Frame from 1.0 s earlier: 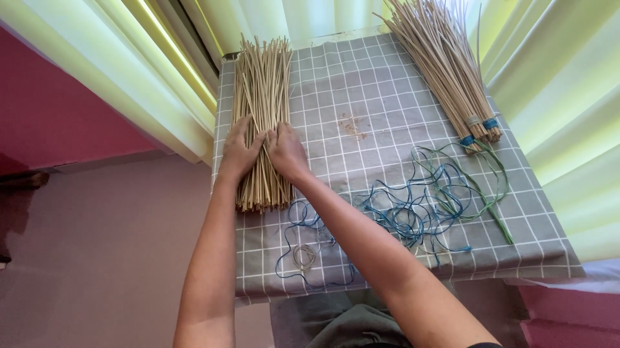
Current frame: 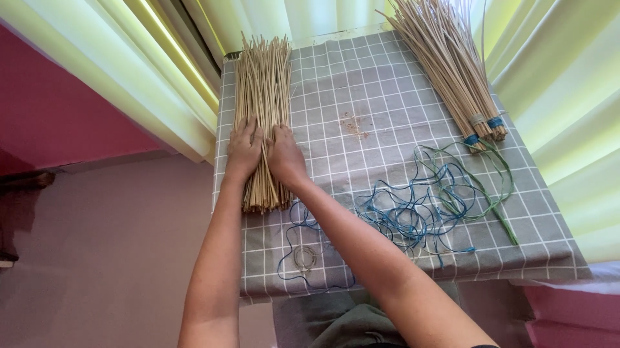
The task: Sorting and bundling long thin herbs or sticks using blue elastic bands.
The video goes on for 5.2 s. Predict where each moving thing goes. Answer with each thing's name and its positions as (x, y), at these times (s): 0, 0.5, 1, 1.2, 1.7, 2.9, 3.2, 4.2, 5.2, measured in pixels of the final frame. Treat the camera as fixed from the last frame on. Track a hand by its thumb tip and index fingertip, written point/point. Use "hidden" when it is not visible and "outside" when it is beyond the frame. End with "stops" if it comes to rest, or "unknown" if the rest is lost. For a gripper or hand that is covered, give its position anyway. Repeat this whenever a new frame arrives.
stick bundle tied with blue band: (467, 64) (467, 64) (467, 64) (467, 64) (470, 62) (534, 53) (519, 82) (338, 106) (285, 109)
left hand: (262, 127)/(256, 114) (261, 126)/(251, 118) (262, 130)/(253, 123) (279, 159)/(277, 145) (367, 285)/(381, 287) (371, 291)/(382, 292) (384, 263)/(397, 255) (352, 144)/(353, 146) (308, 135)/(321, 141)
right hand: (267, 139)/(274, 127) (270, 136)/(276, 124) (284, 137)/(285, 125) (402, 94)/(398, 96) (480, 100)/(493, 111) (553, 111)/(566, 114) (527, 159)/(499, 151) (365, 241)/(358, 234) (371, 212)/(367, 209)

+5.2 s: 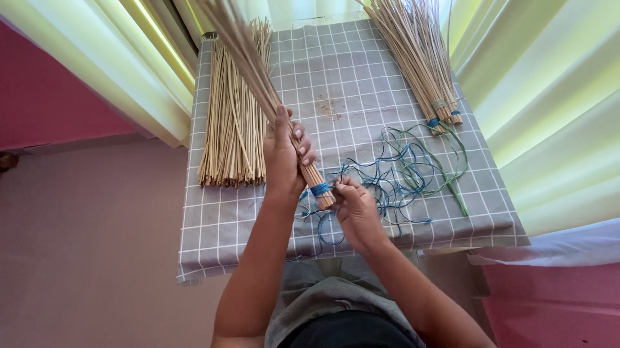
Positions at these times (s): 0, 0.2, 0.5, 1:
stick bundle tied with blue band: (257, 82) (206, 85) (170, 90) (124, 122)
left hand: (279, 107)/(291, 114) (260, 113)/(268, 115) (248, 120)/(236, 112) (198, 122)/(206, 130)
right hand: (339, 184)/(336, 183) (336, 194)/(327, 196) (339, 173)/(332, 157) (383, 173)/(381, 174)

